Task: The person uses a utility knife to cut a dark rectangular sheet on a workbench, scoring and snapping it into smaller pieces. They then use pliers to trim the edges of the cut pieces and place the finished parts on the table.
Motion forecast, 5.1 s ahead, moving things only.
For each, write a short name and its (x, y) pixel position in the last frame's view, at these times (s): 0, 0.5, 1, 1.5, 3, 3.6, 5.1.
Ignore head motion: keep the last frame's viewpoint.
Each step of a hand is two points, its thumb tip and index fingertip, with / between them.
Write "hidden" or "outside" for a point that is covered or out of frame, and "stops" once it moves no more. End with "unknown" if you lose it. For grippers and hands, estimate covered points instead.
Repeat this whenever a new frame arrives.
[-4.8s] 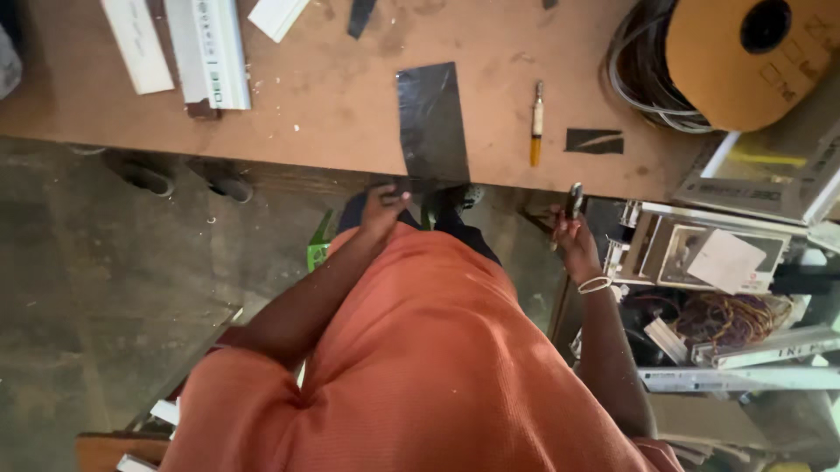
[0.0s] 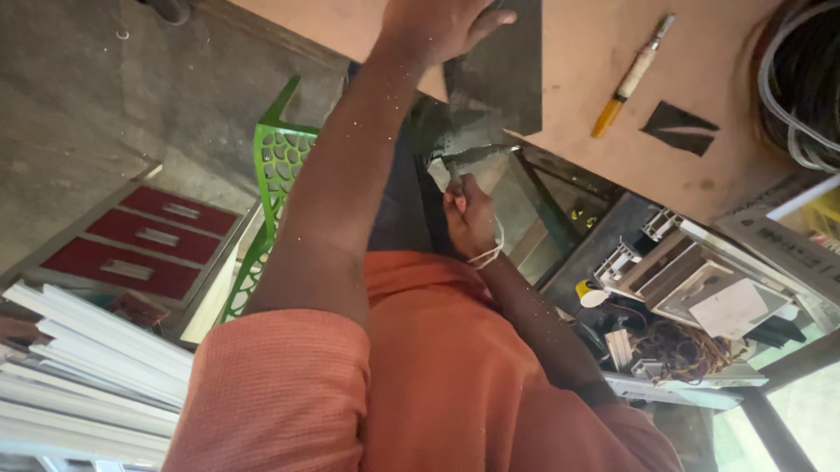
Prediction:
large dark glass sheet: hidden hidden hidden (519, 53) (468, 46) (497, 122) (525, 97)
yellow-handled glass cutter: (631, 79) (631, 79) (631, 79) (631, 79) (666, 84) (630, 168) (602, 148)
red-handled pliers: (455, 186) (590, 138) (712, 111) (688, 173) (652, 20) stops
curved dark glass strip: (475, 155) (620, 93) (711, 45) stops
pointed dark glass sliver: (680, 117) (680, 117) (680, 117) (680, 117) (680, 117) (652, 139) (656, 131)
right hand: (452, 196)/(454, 195) (588, 155)/(583, 159) (700, 130)/(714, 143) (661, 182)/(653, 166) (622, 112)/(658, 106) (608, 191)/(617, 177) (672, 147)/(629, 112)

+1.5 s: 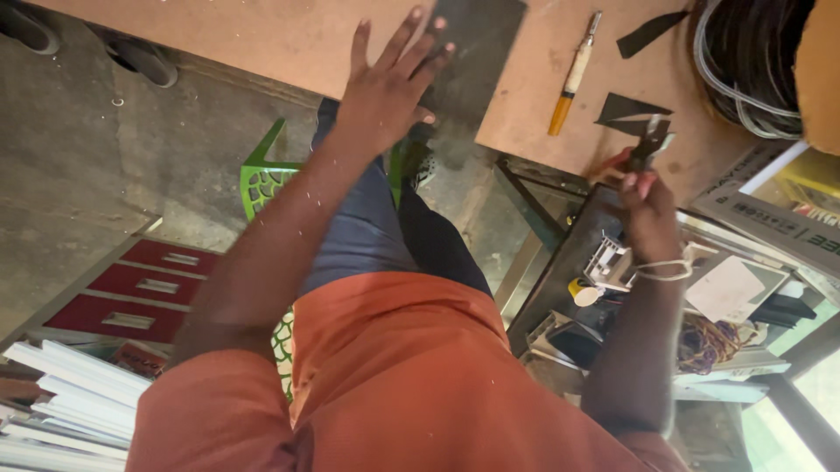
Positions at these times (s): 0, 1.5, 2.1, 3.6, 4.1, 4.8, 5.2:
large dark glass sheet: (470, 66) (423, 65) (465, 134) (480, 105) (484, 99) (476, 98) (475, 91)
yellow-handled glass cutter: (575, 75) (616, 76) (598, 161) (562, 143) (560, 97) (502, 79) (480, 85)
red-handled pliers: (640, 153) (568, 20) stops
pointed dark glass sliver: (630, 106) (630, 106) (607, 128) (609, 121) stops
tapered dark glass sliver: (627, 127) (627, 127) (642, 132) stops
left hand: (428, 121)/(447, 46) (354, 107)/(351, 112) (393, 152)/(394, 153) (439, 116)/(434, 84) (439, 121)/(434, 78) (450, 133)/(438, 74) (453, 129)/(441, 69)
right hand: (629, 170)/(620, 156) (582, 109)/(614, 99) (582, 186)/(589, 172) (630, 134)/(584, 106) (550, 77)/(557, 84) (483, 70)/(492, 54) (470, 78)/(472, 55)

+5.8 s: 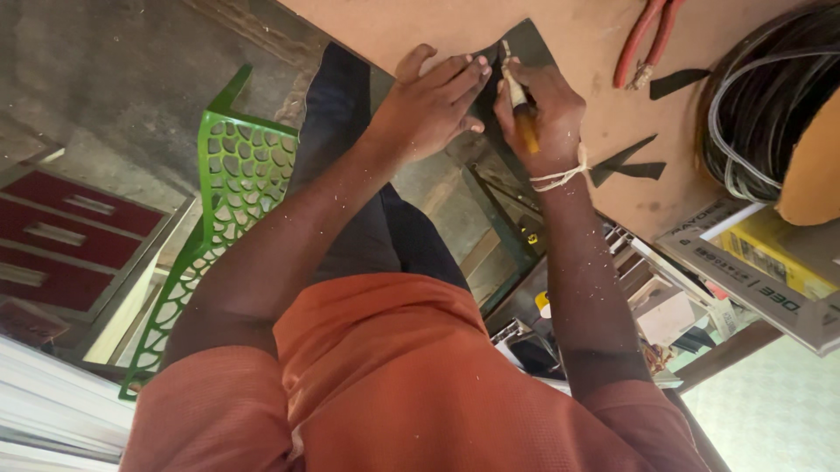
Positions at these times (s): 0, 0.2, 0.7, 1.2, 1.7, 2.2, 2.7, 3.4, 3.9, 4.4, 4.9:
large dark glass sheet: (512, 94) (510, 95) (512, 98) (523, 94) (520, 100) (520, 110) (509, 109) (509, 106) (510, 104) (519, 107) (503, 114)
yellow-handled glass cutter: (518, 97) (522, 94) (526, 91) (513, 138) (510, 266) (545, 166) (538, 139) (531, 137) (528, 144) (518, 184) (637, 200)
left hand: (476, 127)/(482, 70) (471, 126)/(481, 70) (458, 97)/(481, 69) (458, 98)/(480, 70) (456, 102)/(482, 71) (471, 120)/(478, 103) (471, 118)/(482, 94) (469, 117)/(480, 95) (472, 116)/(482, 93) (472, 114)/(479, 97) (460, 119)/(466, 99)
right hand: (503, 83)/(511, 69) (504, 81)/(514, 64) (507, 77)/(515, 61) (498, 126)/(506, 113) (493, 262)/(494, 246) (530, 154)/(541, 139) (520, 128)/(528, 112) (514, 129)/(520, 109) (511, 134)/(519, 117) (504, 184)/(510, 171) (611, 186)/(609, 193)

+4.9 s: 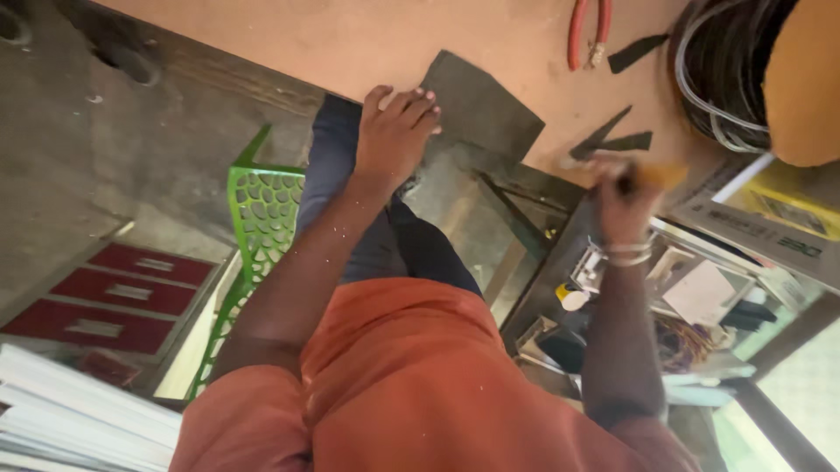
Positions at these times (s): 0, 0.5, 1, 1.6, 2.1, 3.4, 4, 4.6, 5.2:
large dark glass sheet: (475, 115) (465, 121) (455, 131) (450, 126) (458, 124) stops
yellow-handled glass cutter: (627, 172) (638, 126) (648, 76) (648, 76) hidden (437, 200) (429, 200) stops
red-handled pliers: (589, 26) (589, 26) (581, 44) (573, 64) (558, 85) stops
left hand: (437, 128)/(437, 109) (389, 123)/(347, 116) (383, 148)/(377, 147) (371, 144)/(370, 139) (380, 143)/(378, 138) (388, 141)/(387, 143) (390, 144)/(390, 144) (387, 148)/(386, 152) (388, 150)/(389, 152)
right hand: (599, 164)/(600, 171) (602, 57)/(644, 28) unknown

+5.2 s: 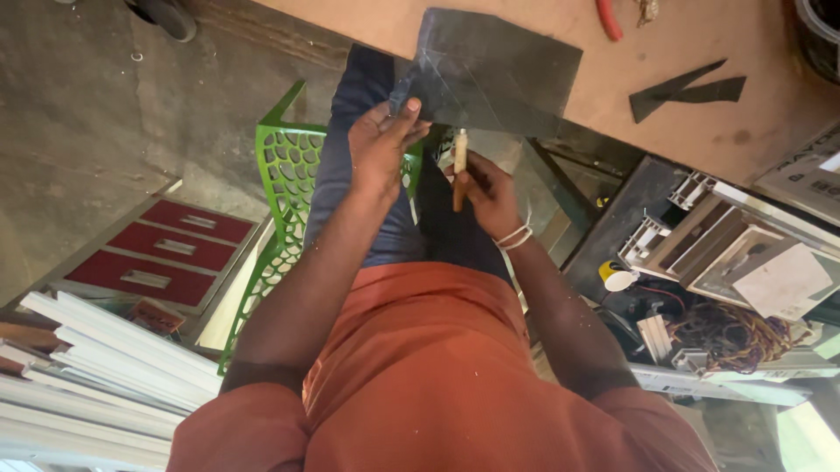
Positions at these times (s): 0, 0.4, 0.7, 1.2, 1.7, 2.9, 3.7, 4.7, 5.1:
large dark glass sheet: (493, 73) (496, 72) (496, 72) (496, 74) (497, 81) (504, 83) (521, 46) (495, 83) (496, 81)
yellow-handled glass cutter: (459, 165) (458, 163) (457, 163) (455, 160) (454, 158) hidden (453, 176) (479, 175) (482, 176)
triangular dark glass piece: hidden hidden hidden hidden hidden (446, 117) outside hidden hidden
left hand: (412, 103)/(415, 106) (411, 104)/(411, 106) (413, 104)/(413, 108) (418, 110)/(418, 111) (422, 123)/(423, 121) (427, 135)/(431, 130) outside (459, 129)/(451, 122) (459, 130)/(453, 123)
right hand: (462, 174)/(457, 153) (459, 177)/(455, 155) (457, 176)/(452, 157) (456, 167)/(451, 150) (457, 160)/(451, 144) (449, 153)/(443, 143) (459, 192)/(456, 177) (479, 183)/(475, 166) (483, 184)/(477, 166)

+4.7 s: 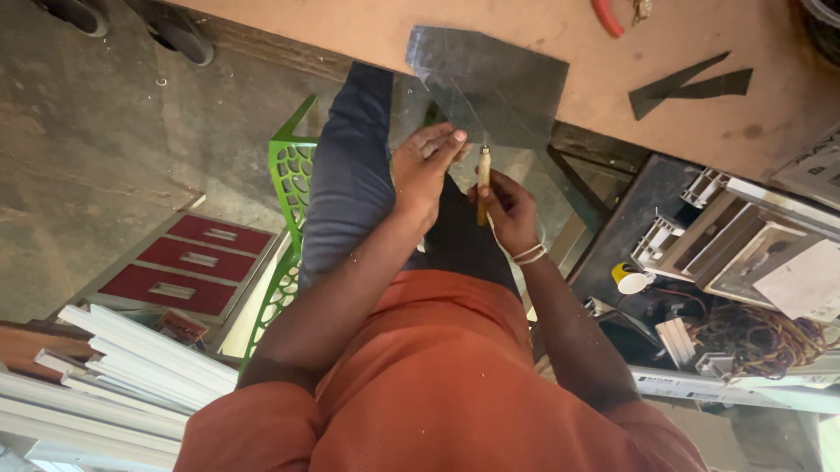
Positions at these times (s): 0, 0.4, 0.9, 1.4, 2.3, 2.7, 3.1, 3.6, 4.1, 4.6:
large dark glass sheet: (491, 89) (491, 87) (489, 87) (490, 86) (495, 91) (502, 84) (507, 80) (507, 79) (498, 59) (493, 45)
yellow-handled glass cutter: (483, 181) (486, 182) (477, 176) (479, 165) (474, 173) (474, 171) (475, 169) (477, 163) (486, 152) (496, 159)
left hand: (460, 136)/(452, 130) (460, 137)/(454, 130) (460, 138)/(454, 130) (460, 138)/(456, 129) (463, 139)/(457, 130) (466, 137)/(459, 127) (471, 134)/(467, 127) (470, 135)/(463, 125) (461, 119)/(455, 112) (454, 105)/(446, 97)
right hand: (484, 189)/(479, 172) (487, 189)/(481, 171) (484, 184)/(475, 168) (481, 165)/(472, 153) (474, 153)/(469, 142) (475, 154)/(475, 138) (480, 152)/(478, 140) (482, 152)/(483, 136) (495, 161)/(480, 147) (507, 171)/(492, 159)

